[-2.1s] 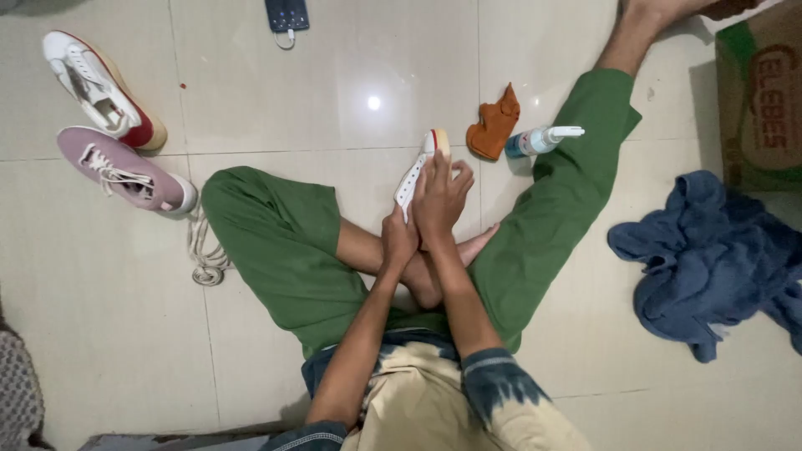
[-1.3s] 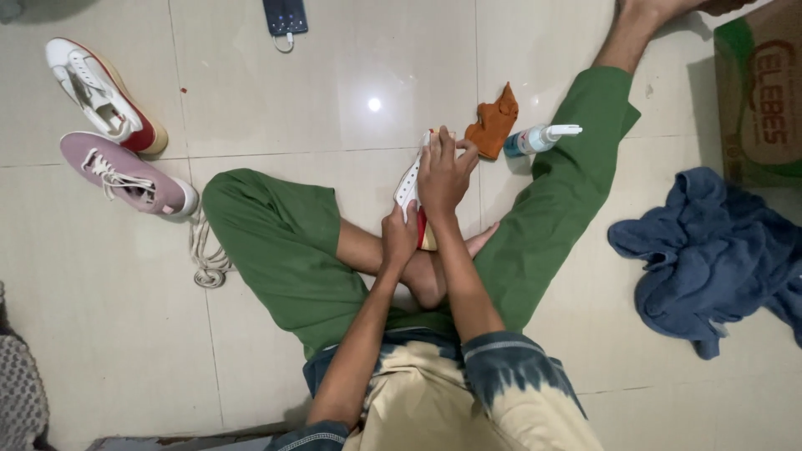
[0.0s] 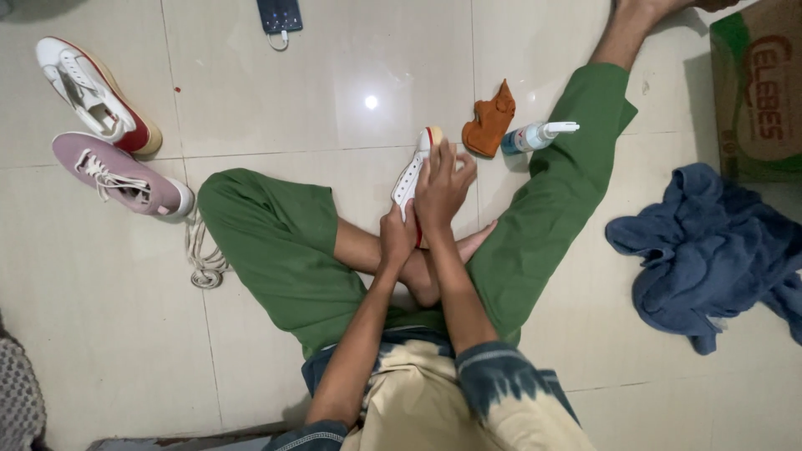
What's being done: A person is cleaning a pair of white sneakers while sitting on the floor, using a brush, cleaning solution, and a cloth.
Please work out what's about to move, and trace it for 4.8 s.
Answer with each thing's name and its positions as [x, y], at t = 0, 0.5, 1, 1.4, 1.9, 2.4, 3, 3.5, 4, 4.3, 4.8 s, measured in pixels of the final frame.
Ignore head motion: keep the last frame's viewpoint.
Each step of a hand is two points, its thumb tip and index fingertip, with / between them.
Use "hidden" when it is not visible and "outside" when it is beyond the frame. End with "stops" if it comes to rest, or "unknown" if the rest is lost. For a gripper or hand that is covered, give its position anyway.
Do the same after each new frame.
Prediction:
wooden shoe brush: [441, 164] [444, 153] [446, 151] [437, 190] [448, 165] [438, 185] [438, 174] [441, 151] [445, 144] [438, 180] [444, 163]
right hand: [427, 160]/[444, 143] [431, 151]/[447, 133] [433, 147]/[449, 130] [422, 189]/[439, 172] [454, 141]/[473, 132] [422, 186]/[447, 166] [427, 172]/[446, 154] [429, 152]/[448, 133] [434, 137]/[453, 121] [426, 179]/[445, 159] [432, 162]/[450, 141]

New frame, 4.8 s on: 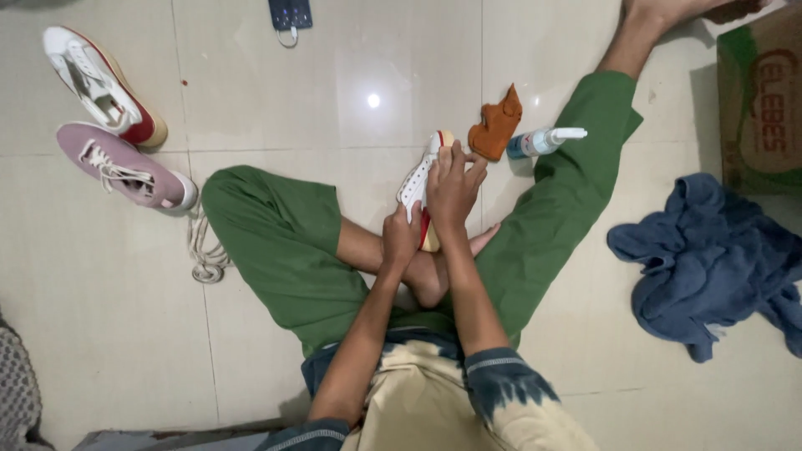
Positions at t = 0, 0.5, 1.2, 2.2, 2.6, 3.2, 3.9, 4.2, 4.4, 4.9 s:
wooden shoe brush: [450, 167] [447, 147] [452, 143] [452, 170] [452, 150] [453, 151] [450, 183] [449, 185] [456, 163] [468, 216]
right hand: [438, 165]/[457, 145] [435, 146]/[453, 127] [440, 141]/[456, 122] [440, 173]/[457, 151] [443, 150]/[459, 129] [442, 151]/[459, 129] [437, 180]/[457, 162] [436, 181]/[455, 163] [444, 158]/[463, 141] [457, 212]/[474, 195]

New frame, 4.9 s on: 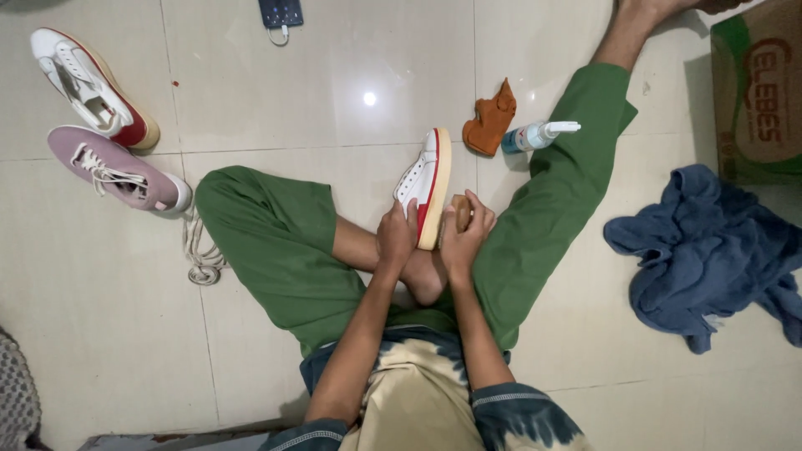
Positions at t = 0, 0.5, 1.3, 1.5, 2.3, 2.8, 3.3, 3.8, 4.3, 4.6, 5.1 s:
wooden shoe brush: [461, 213] [455, 169] [447, 188] [443, 196] [444, 157] [437, 186] [439, 195] [439, 184] [443, 164] [436, 204] [442, 168]
right hand: [450, 209]/[467, 192] [446, 166]/[463, 144] [437, 186]/[453, 165] [433, 194]/[448, 175] [434, 156]/[447, 137] [427, 186]/[439, 164] [430, 193]/[445, 173] [429, 182]/[445, 163] [433, 161]/[447, 142] [423, 203]/[440, 182] [432, 166]/[447, 145]

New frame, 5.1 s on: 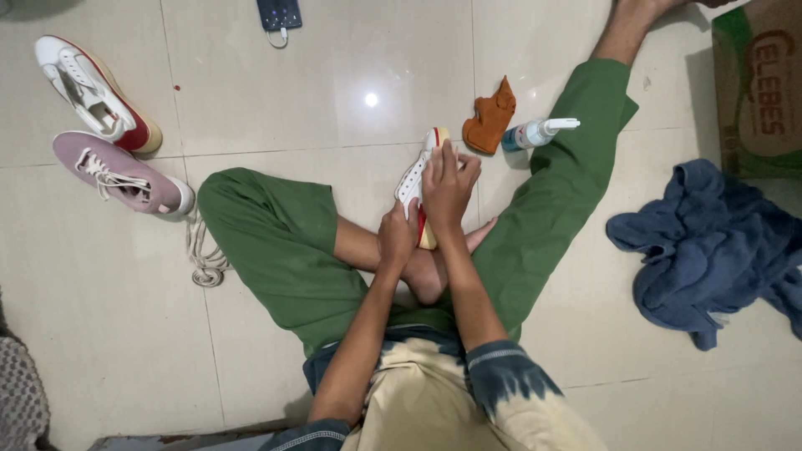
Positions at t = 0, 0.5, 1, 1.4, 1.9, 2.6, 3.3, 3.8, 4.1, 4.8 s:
wooden shoe brush: [442, 165] [459, 230] [470, 231] [455, 185] [442, 172] [437, 179] [429, 182] [427, 187] [464, 145] [443, 169]
left hand: [415, 200]/[409, 215] [415, 198]/[412, 212] [395, 184]/[385, 194] [392, 182]/[380, 191] [389, 179]/[380, 191] [391, 183]/[382, 191] [393, 183]/[383, 192] [392, 184]/[382, 194] [394, 186]/[384, 193] [395, 193]/[390, 204]
right hand: [432, 164]/[447, 143] [468, 217]/[475, 196] [483, 217]/[487, 204] [445, 181]/[461, 162] [433, 170]/[443, 155] [426, 180]/[432, 159] [416, 181]/[419, 163] [415, 182]/[425, 167] [456, 139]/[471, 128] [433, 163]/[449, 150]

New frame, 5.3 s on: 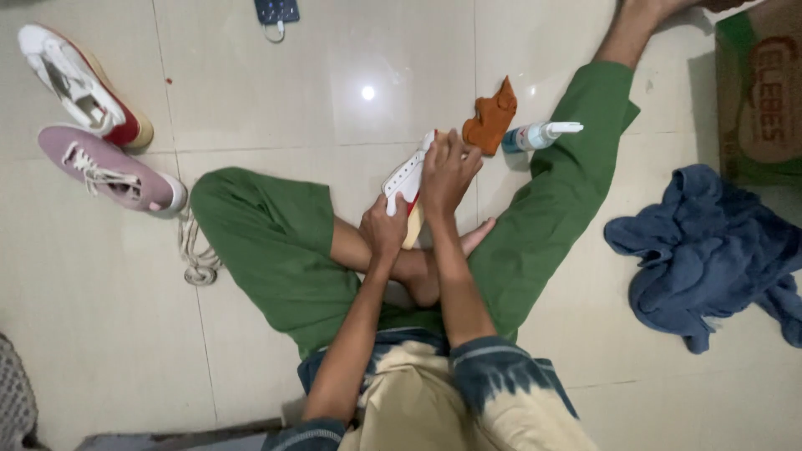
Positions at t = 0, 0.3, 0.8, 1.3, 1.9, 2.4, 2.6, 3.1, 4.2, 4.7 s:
white sneaker with red trim: [409, 187] [409, 186] [408, 183] [409, 182] [409, 180] [408, 182] [410, 180] [411, 178] [379, 194] [379, 199]
wooden shoe brush: [445, 153] [437, 166] [427, 187] [427, 189] [429, 190] [438, 170] [432, 188] [424, 192] [469, 197] [469, 197]
left hand: [398, 194]/[392, 208] [401, 194]/[395, 208] [402, 194]/[396, 210] [402, 195]/[397, 209] [401, 194]/[397, 208] [402, 193]/[397, 208] [404, 193]/[397, 207] [401, 192]/[398, 206] [354, 207]/[357, 224] [347, 210]/[345, 231]
right hand: [433, 145]/[451, 131] [428, 154]/[440, 144] [414, 182]/[432, 167] [414, 183]/[436, 170] [414, 184]/[433, 173] [427, 164]/[448, 151] [419, 184]/[438, 170] [410, 187]/[427, 172] [480, 150]/[488, 133] [473, 138]/[492, 115]

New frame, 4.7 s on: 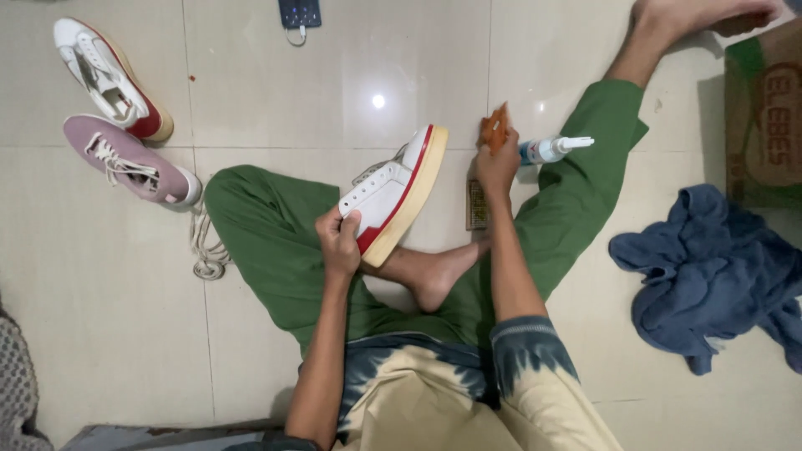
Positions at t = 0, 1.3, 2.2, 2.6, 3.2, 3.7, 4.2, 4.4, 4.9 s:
white sneaker with red trim: [392, 198] [359, 167] [357, 176] [297, 176] [293, 181] [291, 176] [280, 181] [284, 179] [310, 173]
orange cloth: [496, 129] [367, 241] [353, 252] [470, 171] [415, 143] [409, 151] [389, 139] [343, 158] [451, 127]
left hand: [361, 207]/[356, 228] [333, 196]/[342, 217] [329, 199]/[337, 215] [259, 203]/[277, 208] [258, 209]/[278, 210] [254, 217]/[268, 219] [243, 223]/[260, 219] [246, 216]/[263, 208] [283, 207]/[289, 210]
right hand: [484, 147]/[504, 125] [371, 257]/[359, 241] [354, 281]/[343, 258] [453, 203]/[472, 173] [406, 177]/[425, 140] [419, 153]/[418, 142] [382, 176]/[382, 134] [349, 192]/[333, 159] [448, 101]/[462, 116]

